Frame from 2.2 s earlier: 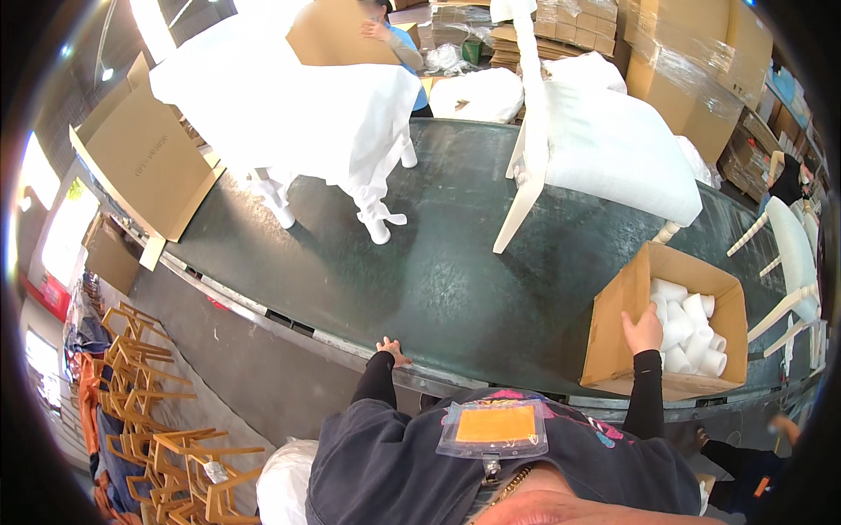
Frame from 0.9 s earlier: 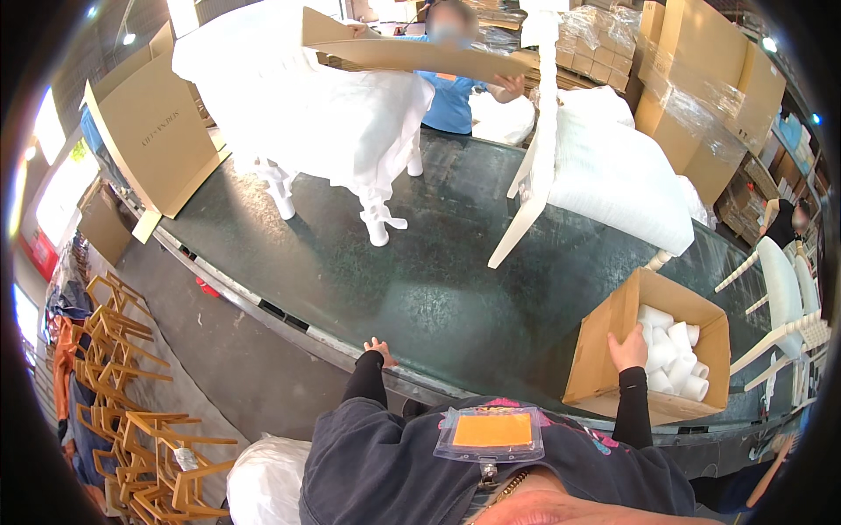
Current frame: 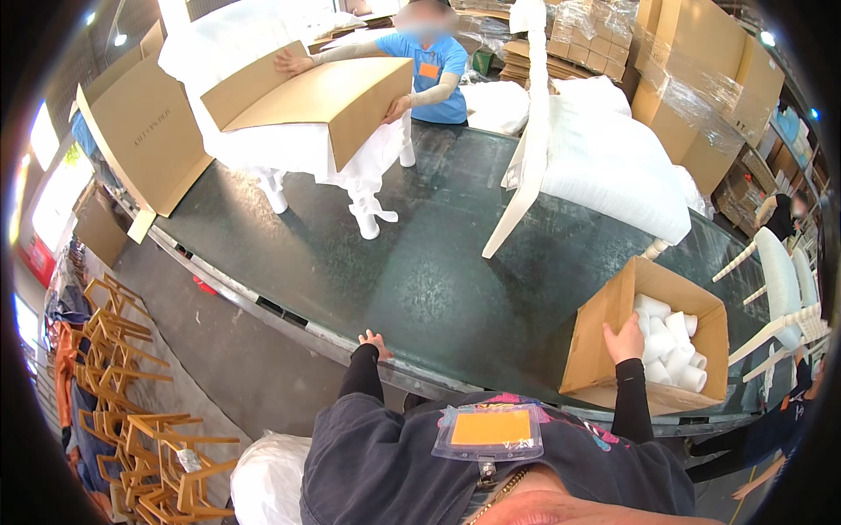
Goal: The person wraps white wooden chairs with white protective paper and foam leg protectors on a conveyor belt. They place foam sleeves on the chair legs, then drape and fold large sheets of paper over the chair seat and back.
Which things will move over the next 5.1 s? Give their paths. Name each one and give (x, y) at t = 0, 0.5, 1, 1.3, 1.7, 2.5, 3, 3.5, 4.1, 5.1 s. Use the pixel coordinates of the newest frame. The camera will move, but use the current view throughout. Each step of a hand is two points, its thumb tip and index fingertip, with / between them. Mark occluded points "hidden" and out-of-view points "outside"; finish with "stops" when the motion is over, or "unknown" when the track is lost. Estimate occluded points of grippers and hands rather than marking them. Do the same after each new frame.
cardboard box of foam sleeves: (648, 339) (650, 336) (650, 343) (652, 346) (652, 349) (658, 349) (666, 352) (660, 352) (660, 350) (668, 355)
left hand: (399, 358)/(379, 333) (396, 362)/(377, 340) (388, 371)/(379, 348) (389, 370)/(381, 341) unknown
right hand: (606, 326)/(633, 313) (610, 327)/(634, 317) (621, 331)/(637, 324) (625, 329)/(638, 322) (625, 328)/(639, 322) (634, 349)/(651, 342) (645, 355)/(662, 349) (643, 356)/(660, 351) (641, 356)/(659, 350) (629, 342)/(637, 339)

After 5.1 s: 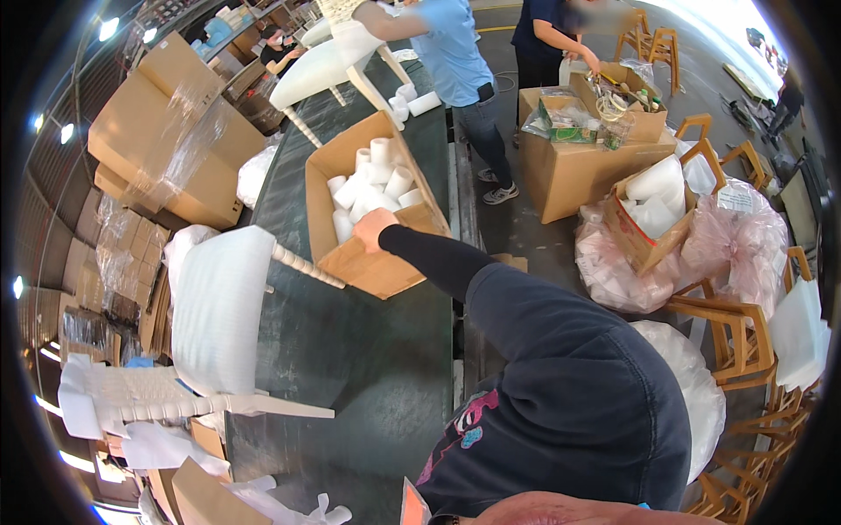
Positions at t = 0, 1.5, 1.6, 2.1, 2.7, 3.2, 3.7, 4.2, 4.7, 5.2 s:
cardboard box of foam sleeves: (372, 203) (375, 196) (373, 199) (373, 202) (371, 204) (373, 201) (363, 224) (350, 222) (346, 217) (352, 202)
white wooden chair: (213, 328) (213, 328) (213, 328) (213, 328) (213, 328) (213, 328) (213, 328) (213, 328) (213, 328) (200, 371)
left hand: (413, 431)/(391, 436) (463, 425)/(437, 435) (467, 433)/(442, 444) (469, 439)/(447, 452) (469, 439)/(445, 452) (466, 441)/(450, 453) (469, 440)/(449, 451) (466, 448)/(444, 459) (342, 453)/(319, 464) (324, 416)/(312, 419)
right hand: (367, 252)/(364, 243) (391, 263)/(386, 256) (389, 265)/(386, 257) (390, 268)/(386, 260) (389, 273)/(386, 263) (390, 273)/(387, 263) (394, 273)/(389, 259) (376, 251)/(369, 237) (391, 249)/(381, 238) (415, 161)/(404, 156)

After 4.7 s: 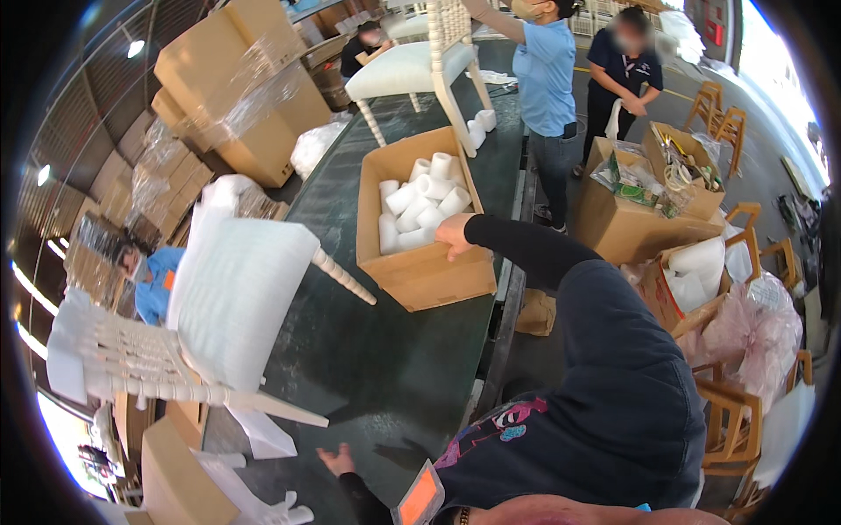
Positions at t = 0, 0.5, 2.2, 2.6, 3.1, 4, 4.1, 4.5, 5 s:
cardboard box of foam sleeves: (423, 217) (429, 202) (429, 198) (420, 198) (428, 201) (226, 371) stops
white wooden chair: (226, 312) (229, 333) (236, 348) stops
white protective sheet: (260, 430) (260, 430) (260, 430) (260, 430) (260, 430) (260, 430) (260, 430) (94, 357) (97, 328)
left hand: (341, 437)/(314, 441) (337, 398)/(323, 397) (371, 472)/(373, 478) (248, 485)/(264, 487) (269, 441)/(271, 451) (130, 482)/(108, 487) (117, 471)/(94, 474) unknown
right hand: (455, 259)/(448, 245) (498, 179)/(489, 171) (406, 244)/(416, 240) (405, 239)/(416, 234) (405, 247)/(413, 239) (191, 252)/(168, 209) (151, 283)/(121, 235) (120, 305)/(111, 299) (38, 243)/(35, 244)

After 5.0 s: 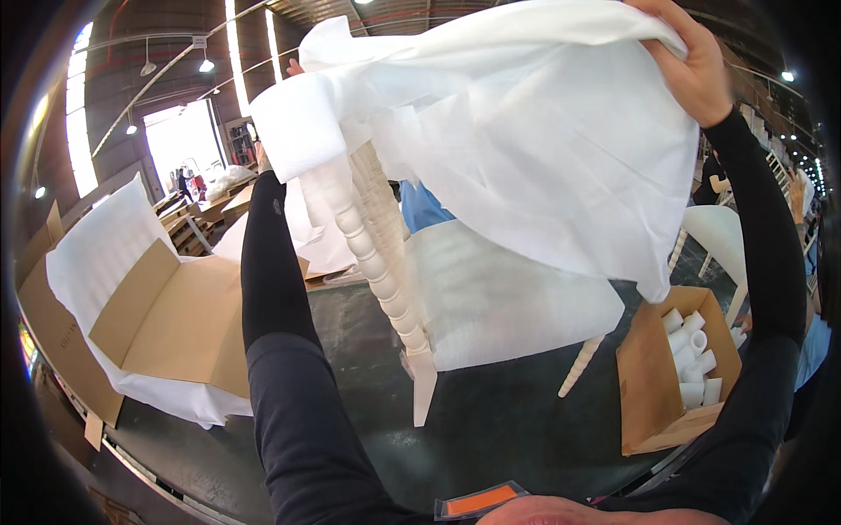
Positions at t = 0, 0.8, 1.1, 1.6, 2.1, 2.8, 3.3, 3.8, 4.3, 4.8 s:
cardboard box of foam sleeves: (675, 370) (675, 370) (675, 370) (675, 370) (675, 370) (675, 370) (715, 354) (669, 376) stops
white wooden chair: (480, 299) (480, 299) (480, 299) (480, 299) (480, 299) (480, 299) (480, 299) (480, 299) (480, 299) (444, 250)
white protective sheet: (506, 138) (501, 132) (457, 108) (459, 204) (464, 223) (529, 287) (659, 314) (659, 314) (659, 314) (556, 244)
white foam sleeve: hidden hidden hidden hidden hidden hidden hidden hidden (689, 341) (581, 412)
left hand: (305, 132)/(279, 129) (157, 149)/(162, 160) (232, 268)/(228, 249) (312, 352)/(304, 342) (271, 372)/(260, 360) (555, 445)/(528, 412) (607, 452)/(598, 435) (562, 486)/(558, 489) (594, 391)/(566, 372) (531, 284)/(532, 266)
right hand: (631, 18)/(626, 8) (700, 43)/(699, 40) (689, 191)/(686, 154) (648, 315)/(638, 293) (631, 335)/(626, 324) (576, 447)/(569, 438) (671, 412)/(667, 389) (664, 393)/(661, 381) (675, 362)/(684, 329) (567, 427)/(587, 396)

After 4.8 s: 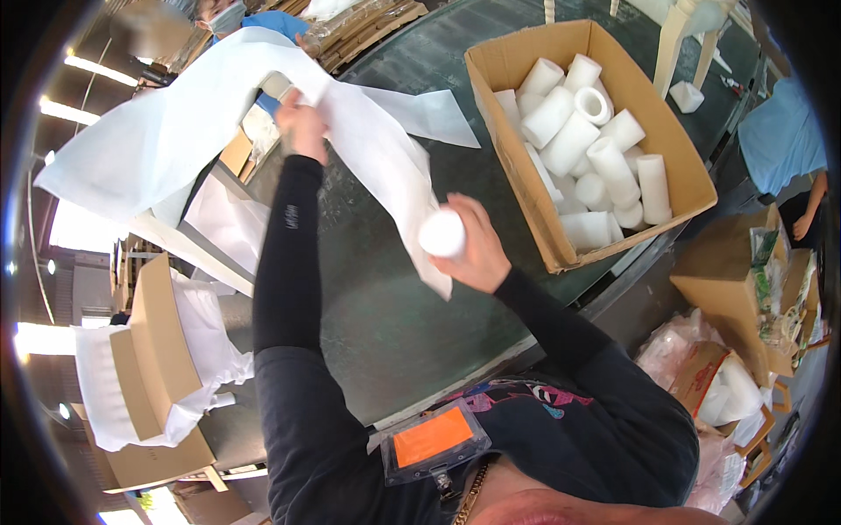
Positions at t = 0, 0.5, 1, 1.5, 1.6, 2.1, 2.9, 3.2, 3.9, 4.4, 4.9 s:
white wooden chair: (230, 138) (194, 161) (219, 111) (198, 142) (208, 123) (197, 133) (200, 149) (201, 141) (193, 163) (191, 144) (191, 144)
white protective sheet: (217, 98) (247, 101) (275, 32) (253, 51) (275, 32) (252, 41) (227, 65) (228, 58) (204, 88) (173, 57) (173, 57)
white foam sleeve: (443, 235) (368, 217) (386, 208) (392, 231) (403, 221) (386, 226) (402, 208) (380, 186) (350, 176) stops
white foam sleeve: hidden hidden hidden hidden hidden hidden hidden hidden hidden (562, 77) (346, 312)
left hand: (295, 117)/(292, 95) (237, 115)/(240, 101) (190, 225)/(178, 217) (362, 153)/(341, 142) (349, 158)/(334, 147) (326, 144)/(332, 126) (329, 147)/(327, 141) (340, 144)/(336, 139) (320, 151)/(327, 139) (465, 207)/(434, 155) (341, 340)/(329, 303)
right hand: (432, 262)/(441, 211) (369, 232)/(368, 194) (383, 225)/(386, 199) (400, 237)/(399, 215) (408, 233)/(407, 208) (378, 226)/(384, 196) (423, 197)/(406, 202) (403, 173)/(384, 178) (434, 317)/(413, 304) (557, 130)/(540, 90) (346, 362)/(338, 305)

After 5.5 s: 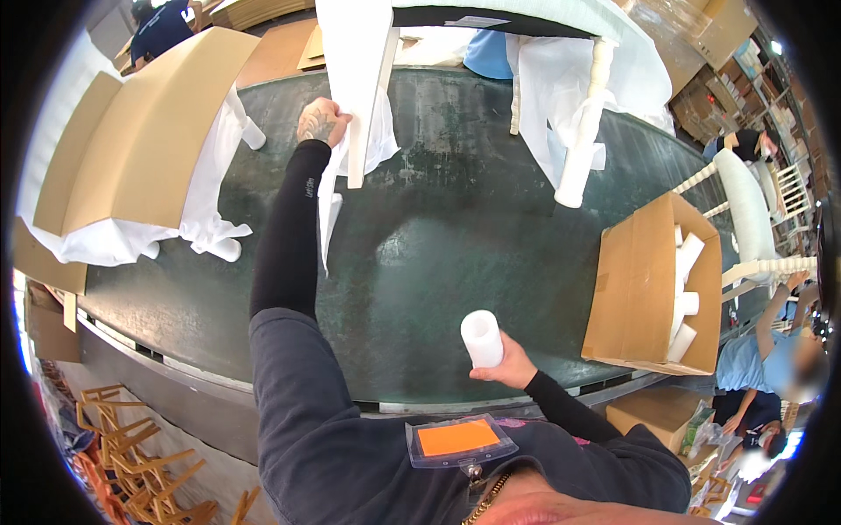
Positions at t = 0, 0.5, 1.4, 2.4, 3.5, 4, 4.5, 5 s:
cardboard box of foam sleeves: (653, 286) (653, 286) (653, 286) (653, 286) (653, 286) (652, 285) (663, 252) (712, 286)
white wooden chair: (473, 20) (471, 26) (403, 33) (421, 14) (450, 118) (449, 127) stops
white protective sheet: (348, 52) (369, 117) (357, 55) (365, 24) (466, 18) (466, 18) (481, 14) (460, 7)
white foam sleeve: (482, 339) (447, 290) (391, 213) (346, 220) stops
left hand: (353, 113)/(340, 117) (425, 79)/(414, 84) (376, 73)/(346, 58) (372, 71)/(343, 58) (366, 178)/(348, 169) (294, 170)/(283, 169) outside (277, 4)/outside
right hand: (471, 372)/(478, 334) (351, 221)/(358, 182) (375, 229)/(398, 212) (380, 222)/(358, 228) (462, 313)/(448, 321) (640, 335)/(662, 307) (645, 274)/(659, 249) (643, 184)/(659, 160)

